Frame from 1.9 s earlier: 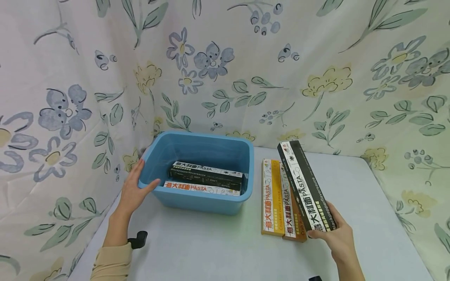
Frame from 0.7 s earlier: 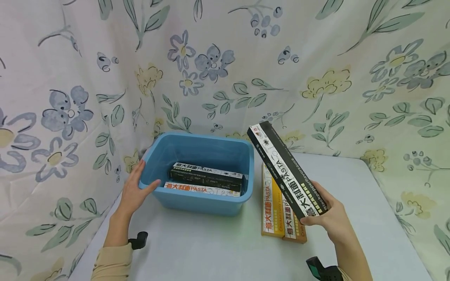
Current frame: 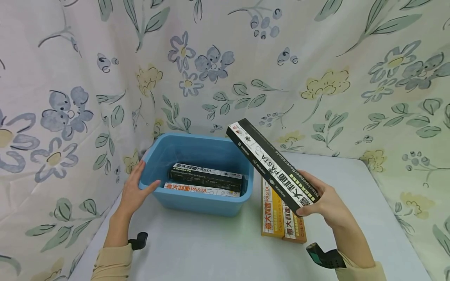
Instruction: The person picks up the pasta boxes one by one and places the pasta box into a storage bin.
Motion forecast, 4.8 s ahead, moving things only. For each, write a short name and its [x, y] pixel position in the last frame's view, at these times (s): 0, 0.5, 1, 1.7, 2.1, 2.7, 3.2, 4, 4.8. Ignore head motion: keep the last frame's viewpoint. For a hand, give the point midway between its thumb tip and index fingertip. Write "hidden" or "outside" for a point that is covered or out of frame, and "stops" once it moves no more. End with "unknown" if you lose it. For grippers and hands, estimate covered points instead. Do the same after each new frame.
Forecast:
black pasta box: [271, 165] [262, 164] [249, 166] [232, 170] [225, 170] [214, 175] [206, 179] [199, 182] [199, 187]
right hand: [297, 191] [289, 187] [280, 186] [263, 183] [256, 180] [242, 178] [228, 177] [212, 180] [212, 183]

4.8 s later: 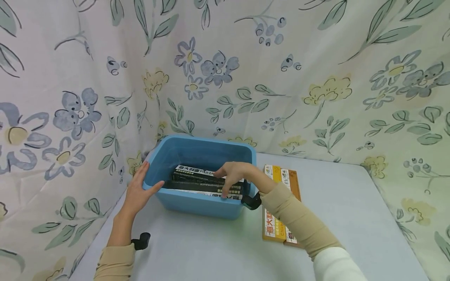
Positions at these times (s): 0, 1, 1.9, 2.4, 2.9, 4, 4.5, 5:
brown pasta box: [292, 186] [292, 186] [292, 186] [293, 202] [295, 203] [298, 204] [301, 201] [305, 191]
right hand: [215, 185] [270, 176] [296, 232] [295, 232] [299, 234] [305, 234] [310, 232] [316, 222]

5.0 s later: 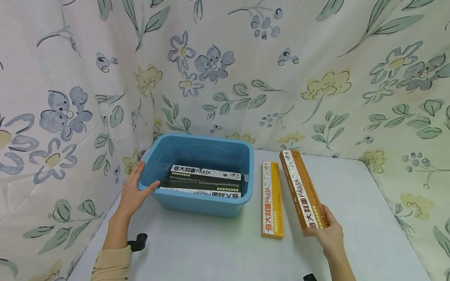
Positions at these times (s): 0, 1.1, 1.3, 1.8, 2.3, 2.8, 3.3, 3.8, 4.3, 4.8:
brown pasta box: [303, 190] [300, 176] [298, 172] [284, 168] [270, 162] [254, 159] [238, 159] [224, 160] [214, 163] [206, 164]
right hand: [315, 219] [315, 207] [315, 203] [305, 193] [295, 185] [279, 178] [265, 173] [253, 168] [239, 165] [229, 162]

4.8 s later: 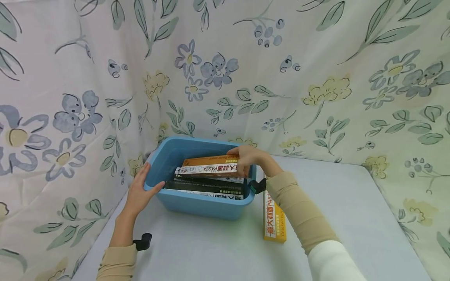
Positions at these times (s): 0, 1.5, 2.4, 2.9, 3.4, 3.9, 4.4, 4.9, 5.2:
yellow pasta box: [274, 206] [274, 206] [274, 206] [274, 206] [274, 206] [275, 200] [275, 199] [277, 199] [280, 196]
right hand: [232, 164] [223, 165] [253, 174] [284, 199] [283, 215] [275, 222] [276, 221] [280, 220] [285, 216]

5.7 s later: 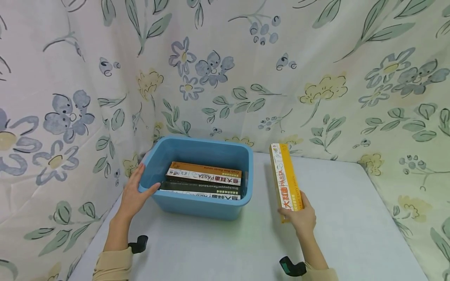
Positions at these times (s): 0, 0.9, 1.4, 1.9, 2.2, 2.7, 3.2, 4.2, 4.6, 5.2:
yellow pasta box: [286, 181] [278, 163] [264, 162] [249, 163] [241, 164] [227, 172] [213, 176] [205, 180] [203, 181] [198, 181]
right hand: [292, 201] [289, 186] [279, 184] [268, 183] [262, 183] [251, 185] [237, 181] [223, 179] [219, 180] [211, 181]

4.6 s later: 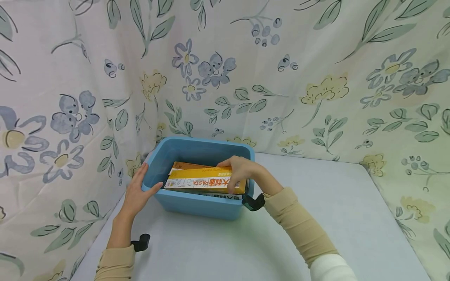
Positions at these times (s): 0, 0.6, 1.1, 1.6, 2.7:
right hand: [221, 180] [213, 180] stops

